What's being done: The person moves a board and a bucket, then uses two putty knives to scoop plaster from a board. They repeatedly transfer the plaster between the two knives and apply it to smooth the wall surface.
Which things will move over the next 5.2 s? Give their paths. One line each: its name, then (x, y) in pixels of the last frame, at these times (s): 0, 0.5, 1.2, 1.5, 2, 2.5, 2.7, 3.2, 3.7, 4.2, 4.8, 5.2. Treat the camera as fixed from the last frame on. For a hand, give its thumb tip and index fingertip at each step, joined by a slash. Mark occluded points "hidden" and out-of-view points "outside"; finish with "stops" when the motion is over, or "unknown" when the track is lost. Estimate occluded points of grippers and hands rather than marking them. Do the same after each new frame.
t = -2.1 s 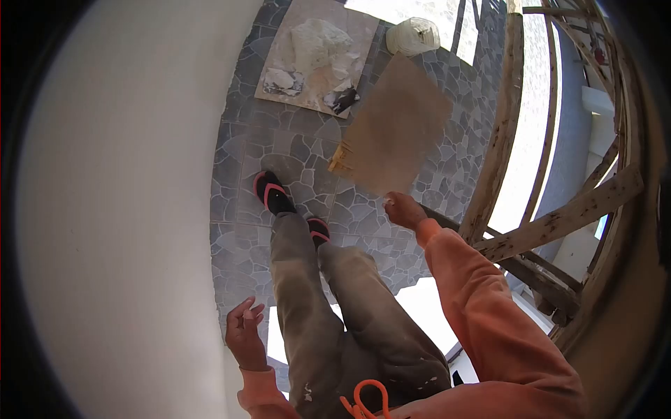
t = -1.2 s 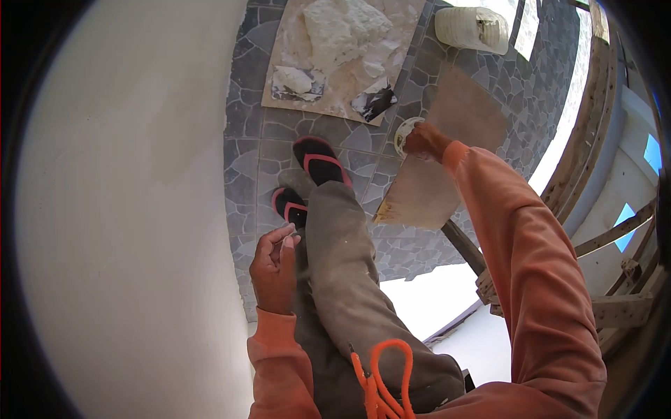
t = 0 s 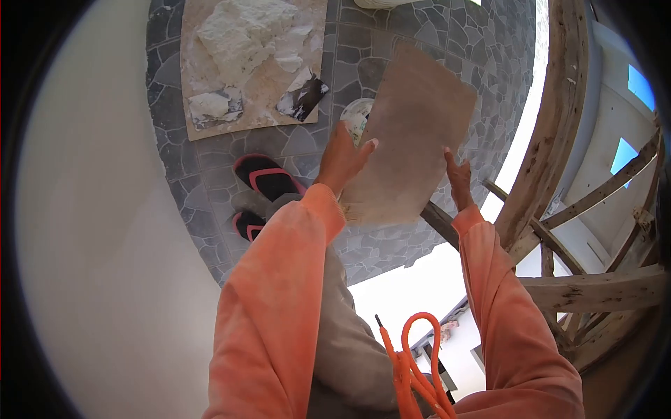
plain brown plywood board: (409, 136) (398, 136) (311, 61) (259, 48) (296, 88) (350, 171) (386, 203) (385, 255) (386, 244) (392, 219) stops
small white bucket with dark contents: (358, 120) (358, 120) (358, 120) (381, 138) (371, 200) (341, 228) stops
left hand: (374, 141)/(348, 121) (386, 126)/(373, 121) (276, 56)/(255, 60) (146, 42)/(149, 56) (239, 73)/(214, 68) (339, 194)/(309, 177) (375, 255)/(365, 244) (361, 273)/(347, 256) (258, 266)/(255, 254) (316, 283)/(313, 281) (280, 244)/(278, 242) (263, 247)/(261, 241)
right hand: (446, 149)/(462, 157) (443, 150)/(433, 150) (416, 164)/(406, 170) (394, 167)/(388, 167) (377, 226)/(372, 226) (419, 256)/(418, 252) (437, 238)/(455, 220) (420, 244)/(434, 229) (410, 248)/(424, 246) (371, 246)/(394, 224) (372, 223)/(375, 214) (328, 161)/(337, 157)

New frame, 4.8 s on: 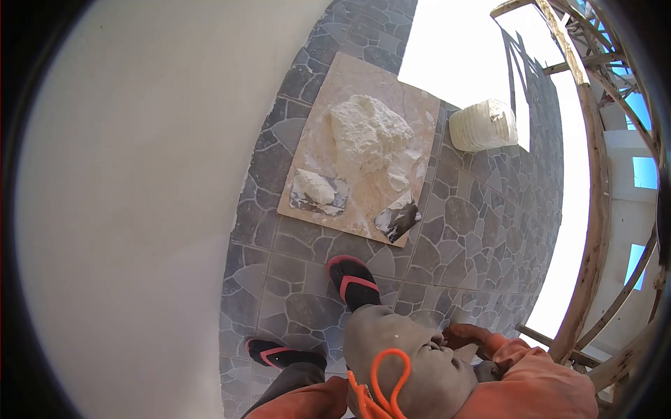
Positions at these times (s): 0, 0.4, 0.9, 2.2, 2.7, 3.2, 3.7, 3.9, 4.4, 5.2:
square board with plaster heap: (362, 150) (362, 150) (362, 150) (362, 150) (362, 150) (366, 164) stops
dark metal putty knife: (398, 219) (398, 219) (398, 219) hidden (604, 300) (593, 266) (520, 219) (413, 224) (367, 231) (365, 227)
left hand: (321, 362)/(318, 359) (318, 356)/(316, 349) outside/(324, 410) (333, 416)/(312, 396) (306, 245)/(276, 233) (313, 218)/(290, 209) (306, 218)/(295, 211) (287, 219)/(278, 210) (311, 228)/(307, 223) (318, 195)/(322, 190)
right hand: (438, 352)/(439, 345) (417, 284)/(421, 282) (408, 224)/(422, 218) unknown

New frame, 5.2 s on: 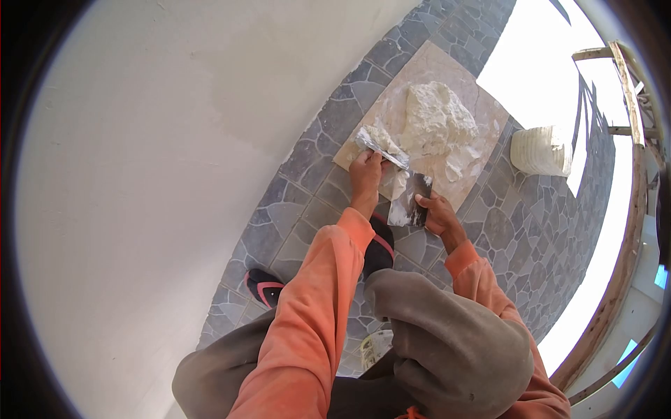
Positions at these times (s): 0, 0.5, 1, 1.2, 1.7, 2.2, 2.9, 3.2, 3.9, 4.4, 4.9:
dark metal putty knife: (410, 199) (441, 212) (539, 203) (580, 182) outside outside outside outside outside outside outside
wide plaster-covered putty knife: (382, 148) (378, 143) (323, 235) (279, 368) (273, 352) (265, 327) (250, 301) (251, 294) (244, 298) (240, 300) (231, 299)
left hand: (378, 152)/(382, 150) (369, 151)/(376, 145) (230, 325)/(270, 272) outside outside/(176, 413) (119, 371)/(152, 365) (112, 353)/(153, 340) (110, 340)/(148, 316) (109, 339)/(146, 330) (114, 341)/(149, 318) (100, 331)/(136, 308)
right hand: (416, 195)/(413, 186) (448, 214)/(444, 203) (558, 218)/(553, 175) (601, 206)/(594, 144) outside outside outside outside outside outside (365, 5)/outside

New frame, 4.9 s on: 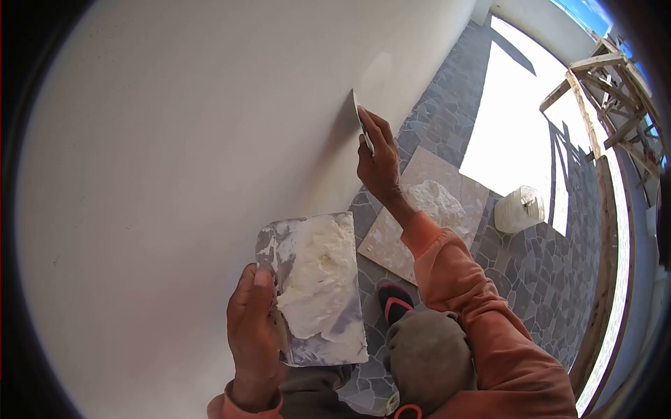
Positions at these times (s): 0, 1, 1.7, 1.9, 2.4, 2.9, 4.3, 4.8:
dark metal putty knife: (362, 120) (389, 123) (399, 105) (387, 101) (375, 161) (371, 133) (400, 189) (437, 355)
wide plaster-covered putty knife: (313, 289) (314, 288) (305, 288) (296, 287) (296, 289) (300, 286) (302, 278) (314, 292)
left hand: (260, 271)/(283, 267) (262, 270)/(267, 260) (249, 271)/(267, 265) (239, 269)/(260, 264) (248, 279)/(253, 263) (247, 271)/(258, 256) (255, 262)/(276, 260) (258, 283)/(287, 268)
right hand: (371, 146)/(360, 109) (389, 139)/(391, 118) (399, 109)/(397, 104) (385, 108)/(388, 97) (374, 172)/(371, 161) (368, 145)/(370, 129) (405, 197)/(401, 186) (422, 366)/(422, 352)

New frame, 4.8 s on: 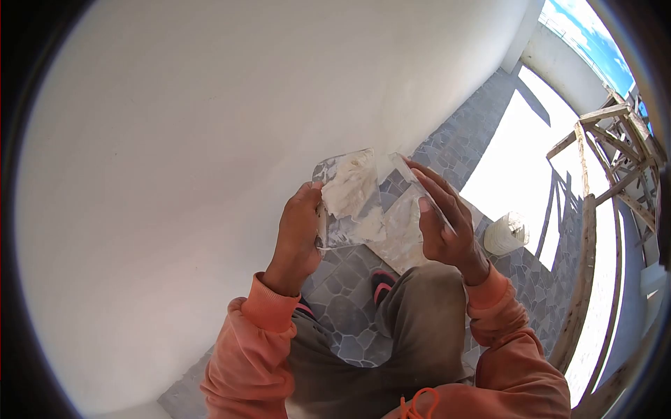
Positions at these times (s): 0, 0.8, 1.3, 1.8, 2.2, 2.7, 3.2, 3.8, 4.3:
dark metal putty knife: (419, 189) (429, 196) (426, 206) (406, 236) (454, 203) (437, 216) (391, 218) (372, 209) (383, 237)
wide plaster-covered putty knife: (349, 199) (348, 202) (375, 212) (348, 195) (330, 199) (334, 203) (328, 203) (323, 204) (333, 202)
left hand: (318, 184)/(336, 182) (312, 186)/(336, 176) (345, 194)/(369, 184) (321, 187)/(339, 173) (293, 186)/(313, 173) (291, 187)/(319, 172) (289, 187)/(320, 173) (291, 185)/(318, 175) (296, 192)/(319, 183)
right hand: (412, 210)/(412, 171) (438, 226)/(428, 192) (427, 212)/(412, 195) (422, 241)/(403, 219) (470, 207)/(458, 194) (466, 233)/(425, 208) (431, 226)/(377, 218) (396, 237)/(351, 240) (429, 229)/(388, 227)

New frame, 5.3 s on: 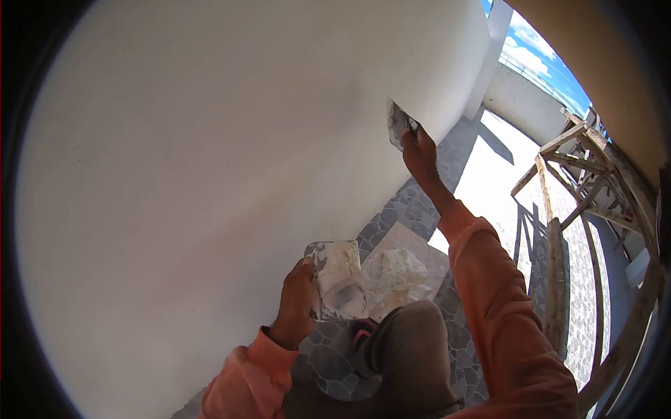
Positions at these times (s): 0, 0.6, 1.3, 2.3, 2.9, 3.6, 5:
dark metal putty knife: (402, 125) (374, 116) (349, 201) (344, 191) (387, 115) (392, 141) (383, 177)
wide plaster-covered putty knife: (337, 280) (307, 284) (303, 282) (315, 280) (328, 274) (321, 274) (316, 273)
left hand: (309, 262)/(328, 260) (276, 264)/(295, 264) (273, 263)/(288, 263) (285, 261)/(303, 260) (297, 255)/(315, 255) (292, 256)/(309, 253) (290, 254)/(306, 252)
right hand: (406, 129)/(406, 118) (381, 139)/(373, 114) (358, 217)/(352, 196) (351, 207)/(343, 184) (393, 134)/(393, 110) (396, 140)/(392, 137) (385, 189)/(384, 177)

